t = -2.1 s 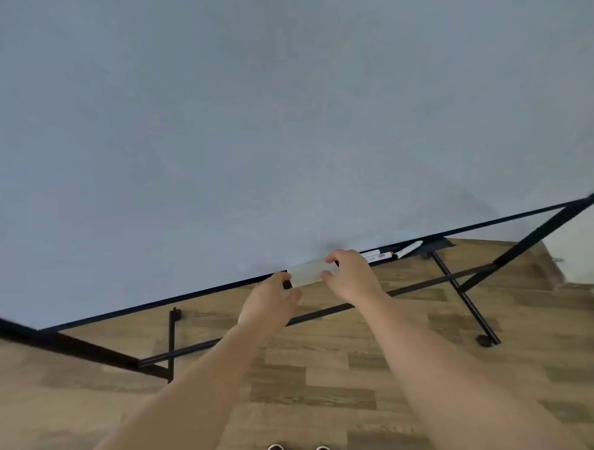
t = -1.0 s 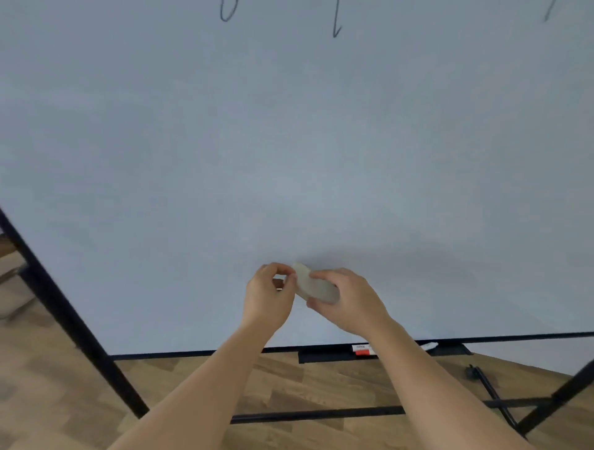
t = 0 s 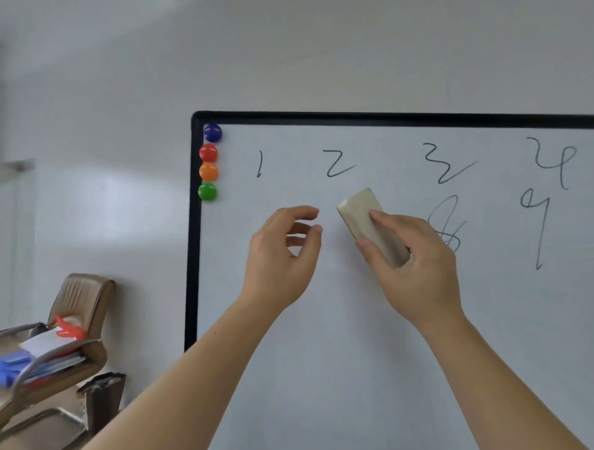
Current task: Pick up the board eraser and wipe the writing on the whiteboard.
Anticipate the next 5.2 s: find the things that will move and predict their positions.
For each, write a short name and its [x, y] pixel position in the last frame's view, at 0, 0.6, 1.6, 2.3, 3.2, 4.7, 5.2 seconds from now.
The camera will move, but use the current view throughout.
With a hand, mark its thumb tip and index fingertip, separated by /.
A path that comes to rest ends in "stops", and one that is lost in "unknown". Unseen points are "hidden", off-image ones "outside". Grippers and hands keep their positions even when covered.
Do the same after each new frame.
beige board eraser: [373, 228] [292, 150] [277, 164] [351, 132] [377, 148] [436, 184] [456, 175]
left hand: [313, 227]/[319, 213] [235, 130]/[244, 111] [230, 132]/[235, 126] [270, 134]/[276, 106] [290, 148]/[294, 128] [383, 153]/[374, 137] [402, 156]/[394, 140]
right hand: [363, 242]/[372, 215] [287, 168]/[293, 144] [280, 177]/[277, 158] [344, 149]/[352, 124] [368, 164]/[375, 141] [430, 202]/[434, 178] [446, 194]/[457, 169]

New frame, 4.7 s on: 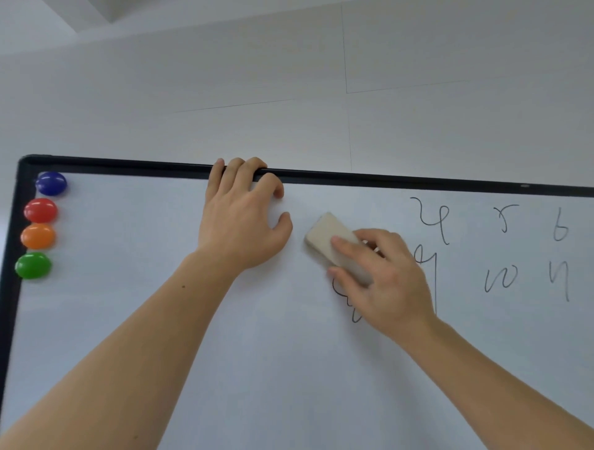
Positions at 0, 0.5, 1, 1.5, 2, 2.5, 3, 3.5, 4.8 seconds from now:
beige board eraser: [340, 248] [358, 237] [373, 250] [371, 262] [389, 254] [387, 269] [421, 227] [421, 209] [420, 292]
left hand: [283, 214]/[273, 197] [304, 217]/[295, 200] [305, 220]/[296, 206] [307, 221]/[297, 208] [316, 217]/[308, 202] [370, 212]/[362, 202] [362, 215]/[358, 208] [360, 212]/[358, 206] [388, 231]/[377, 217]
right hand: [336, 267]/[337, 241] [351, 258]/[357, 231] [365, 269]/[372, 245] [368, 279]/[372, 256] [385, 269]/[388, 247] [388, 282]/[386, 261] [414, 243]/[420, 222] [413, 226]/[420, 204] [417, 312]/[418, 286]

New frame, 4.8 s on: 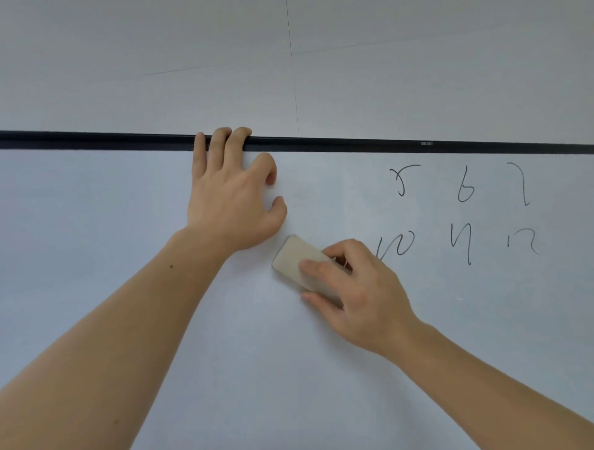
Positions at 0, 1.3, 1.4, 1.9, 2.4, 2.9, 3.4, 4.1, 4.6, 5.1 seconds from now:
beige board eraser: [310, 268] [350, 240] [375, 214] [389, 238] [395, 235] [394, 186] [403, 178] [452, 191] [467, 196] [481, 204]
left hand: [274, 199]/[263, 182] [290, 192]/[279, 177] [295, 193]/[282, 179] [341, 188]/[329, 176] [350, 189]/[340, 183] [347, 189]/[340, 174] [351, 188]/[341, 175] [408, 191]/[397, 177] [408, 191]/[396, 177] [412, 195]/[399, 181]
right hand: [307, 292]/[307, 261] [350, 257]/[351, 234] [368, 234]/[374, 211] [387, 256]/[388, 233] [395, 251]/[392, 231] [390, 206]/[392, 185] [398, 197]/[402, 176] [445, 209]/[451, 187] [460, 212]/[465, 191] [471, 220]/[478, 199]

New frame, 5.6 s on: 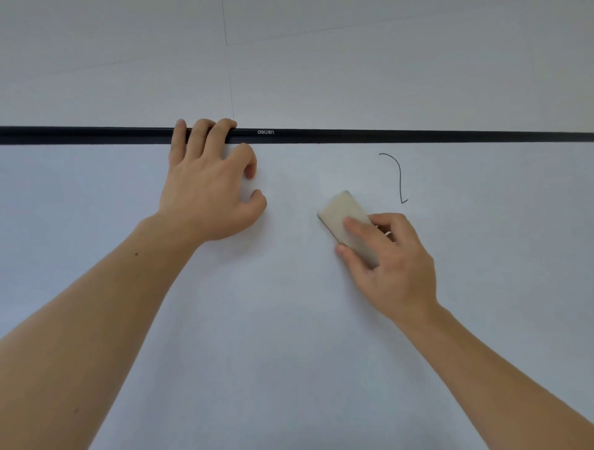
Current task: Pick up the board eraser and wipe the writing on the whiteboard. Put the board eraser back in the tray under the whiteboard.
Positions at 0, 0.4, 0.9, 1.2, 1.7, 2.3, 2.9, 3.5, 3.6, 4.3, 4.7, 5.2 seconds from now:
beige board eraser: [351, 227] [332, 246] [362, 252] [430, 227] [427, 227] [426, 190] [426, 163] [352, 206] [337, 231] [231, 359] outside outside
left hand: [255, 193]/[242, 175] [289, 186]/[280, 168] [305, 185]/[291, 174] [307, 184]/[292, 175] [311, 184]/[293, 174] [337, 185]/[321, 172] [336, 185]/[318, 175] [316, 188]/[313, 161] [314, 205]/[313, 175] [145, 402]/[136, 374] outside outside
right hand: [343, 245]/[350, 221] [332, 263]/[333, 239] [361, 268]/[365, 246] [419, 240]/[432, 218] [417, 242]/[430, 221] [418, 205]/[428, 184] [417, 172]/[431, 152] [347, 229]/[351, 201] [331, 255]/[328, 225] [187, 424]/[205, 363] outside outside

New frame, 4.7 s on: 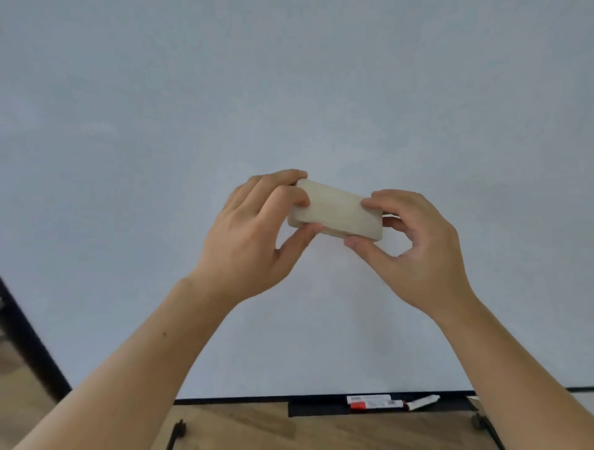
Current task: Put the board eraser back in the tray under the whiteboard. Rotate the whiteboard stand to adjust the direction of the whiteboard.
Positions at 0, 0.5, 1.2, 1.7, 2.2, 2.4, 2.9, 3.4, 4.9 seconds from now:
beige board eraser: [336, 211] [298, 320] [318, 402] [319, 406] [440, 372] stops
whiteboard on black wheeled stand: [306, 158] [306, 158] [306, 158] [306, 158] [306, 158] [306, 158] [306, 158] [306, 158] [252, 264]
left hand: [313, 217]/[295, 201] [281, 332]/[268, 318] [302, 413]/[297, 406] [303, 415]/[300, 408] [244, 392]/[237, 382] [171, 400]/[165, 387] outside outside [60, 316]/[81, 300]
right hand: [352, 240]/[368, 203] [312, 343]/[320, 315] [330, 417]/[332, 403] [331, 420]/[333, 409] [248, 376]/[251, 364] [173, 379]/[179, 363] outside outside [28, 237]/[44, 246]

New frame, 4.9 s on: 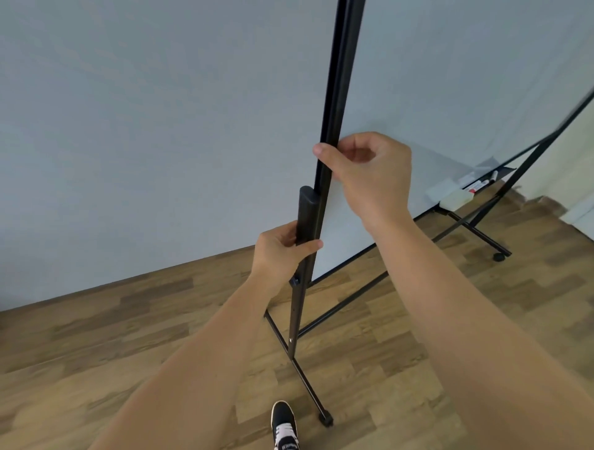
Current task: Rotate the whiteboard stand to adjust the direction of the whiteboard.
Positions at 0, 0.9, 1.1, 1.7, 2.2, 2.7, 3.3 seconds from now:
whiteboard on black wheeled stand: [432, 116] [361, 94] [355, 85] [340, 81] [343, 77] [345, 72] [353, 51]
left hand: [321, 243]/[308, 223] [237, 167]/[233, 155] [222, 154]/[220, 143] [202, 136]/[202, 127] [199, 126]/[199, 117] [200, 122]/[199, 112] [198, 112]/[188, 110]
right hand: [318, 139]/[334, 148] [212, 70]/[227, 77] [195, 59]/[211, 67] [170, 45]/[186, 53] [169, 40]/[183, 48] [173, 39]/[187, 45] [210, 58]/[220, 58]

